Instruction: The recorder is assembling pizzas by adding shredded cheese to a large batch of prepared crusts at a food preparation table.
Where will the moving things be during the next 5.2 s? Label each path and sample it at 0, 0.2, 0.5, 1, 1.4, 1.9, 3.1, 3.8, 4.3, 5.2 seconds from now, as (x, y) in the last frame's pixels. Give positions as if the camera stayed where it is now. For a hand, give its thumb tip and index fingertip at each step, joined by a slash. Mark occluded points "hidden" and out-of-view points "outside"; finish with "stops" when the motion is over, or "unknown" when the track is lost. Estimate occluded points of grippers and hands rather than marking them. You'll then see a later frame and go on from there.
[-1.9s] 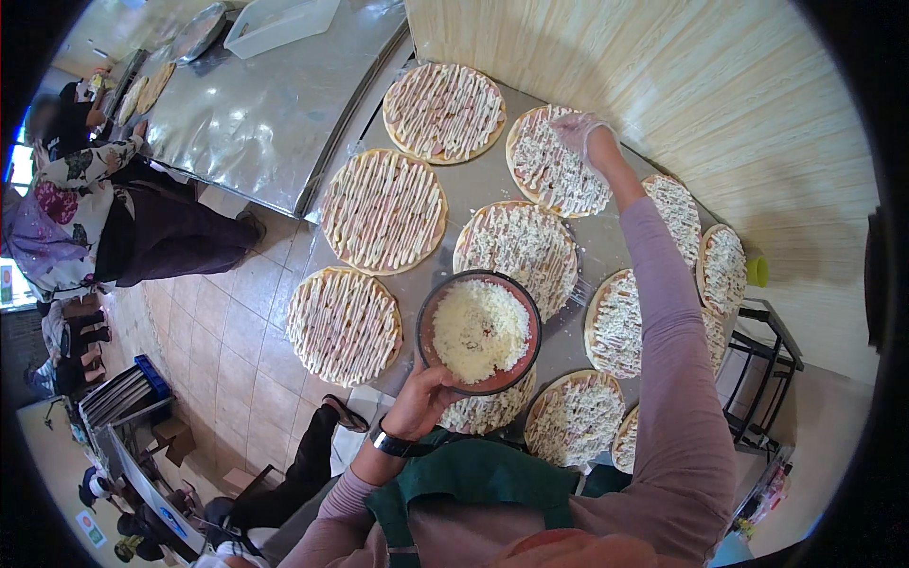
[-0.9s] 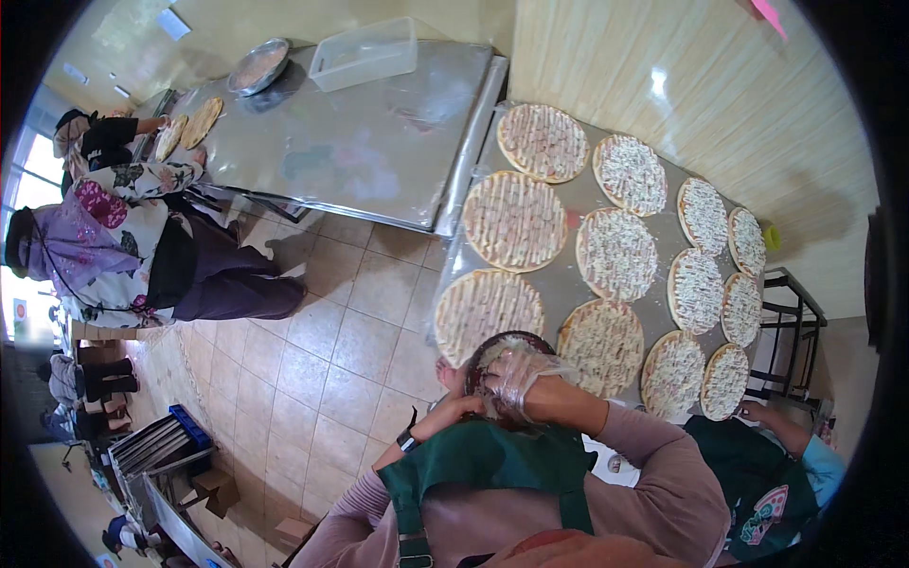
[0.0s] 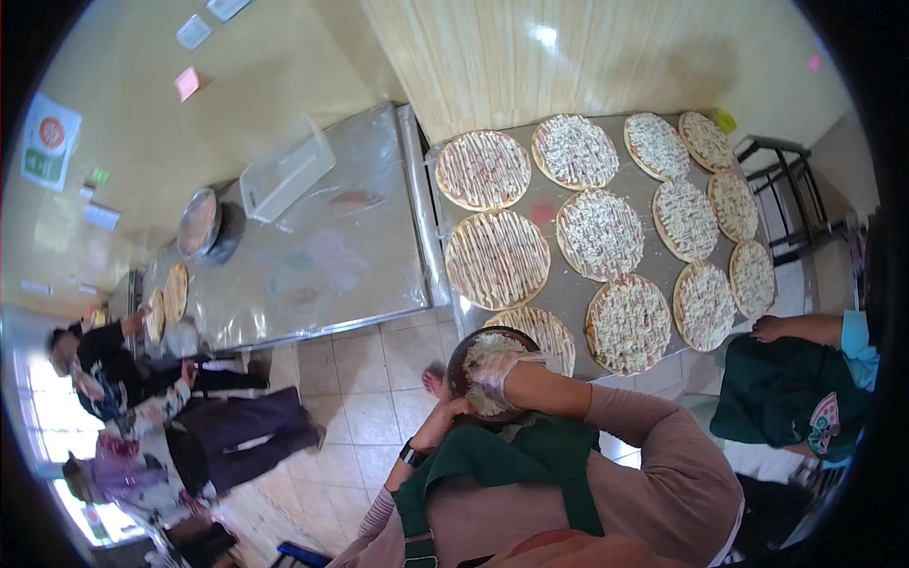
red-brown bowl of shredded cheese: (493, 371) (456, 359) (387, 350) (371, 273) (371, 242) stops
left hand: (468, 407)/(463, 371) (431, 388)/(434, 350) (370, 373)/(385, 342) (363, 298)/(371, 280) (340, 256)/(347, 253) (338, 253)/(335, 245) (158, 251)/(172, 257) (210, 299)/(221, 295) (269, 350)/(281, 344) (367, 270)/(378, 260)
right hand: (488, 388)/(478, 375) (446, 380)/(445, 364) (374, 361)/(375, 352) (433, 316)/(438, 299) (554, 193)/(556, 190) (567, 140)/(569, 137) (554, 196)/(562, 185) (446, 265)/(448, 254) (386, 259)/(386, 235) (375, 264)/(378, 256)

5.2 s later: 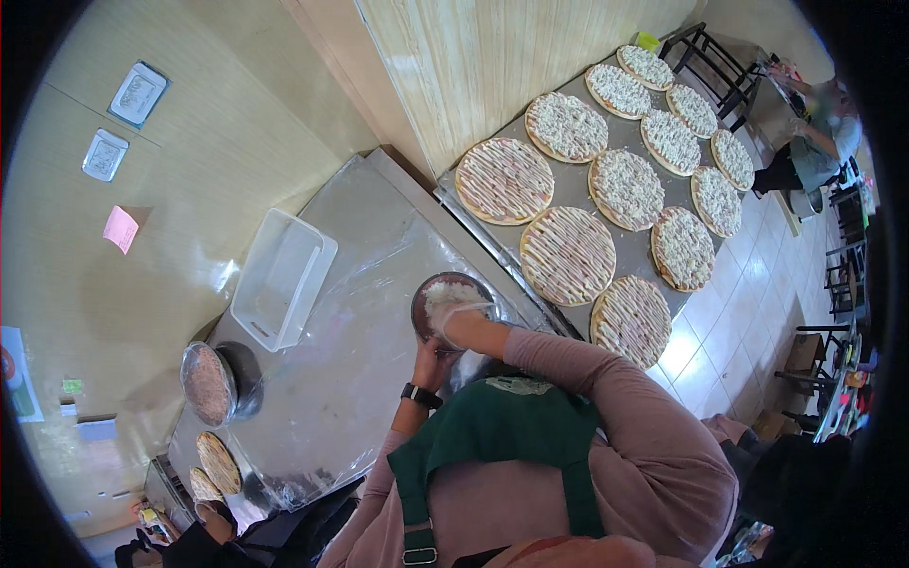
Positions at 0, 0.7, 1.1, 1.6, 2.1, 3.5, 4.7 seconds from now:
left hand: (441, 337)/(440, 321) (389, 333)/(371, 319) (386, 339)/(370, 324) unknown
right hand: (441, 327)/(436, 316) (550, 185)/(545, 180) (535, 150)/(532, 145) (491, 153)/(488, 150) (498, 204)/(485, 203) (472, 332)/(464, 329) (530, 176)/(526, 170)

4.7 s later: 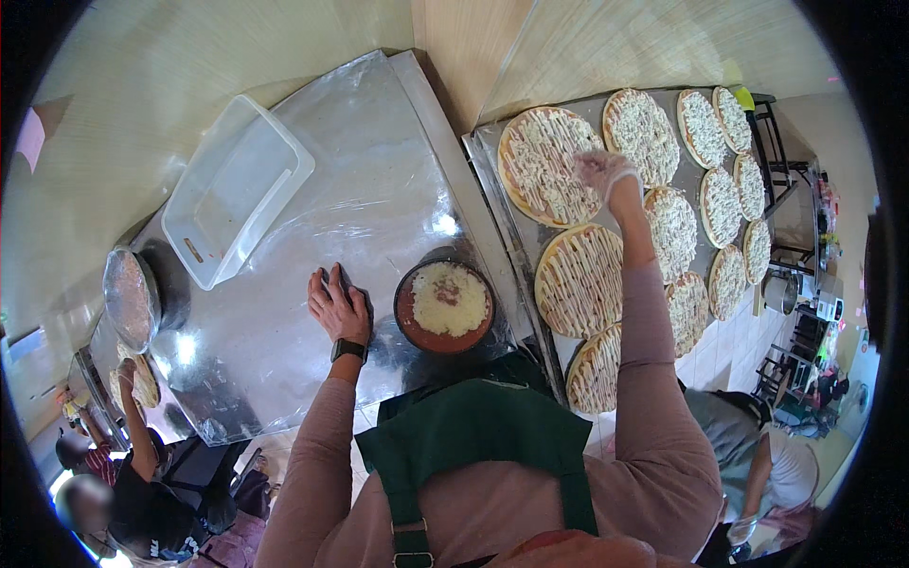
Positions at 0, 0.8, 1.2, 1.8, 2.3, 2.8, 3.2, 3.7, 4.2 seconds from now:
right hand: (584, 170)/(580, 159) (438, 326)/(433, 314) (428, 317)/(432, 312) (593, 153)/(590, 147) (578, 165)/(573, 159) (555, 191)/(551, 182) (560, 215)/(553, 202) (431, 313)/(428, 308) (556, 156)/(551, 153)

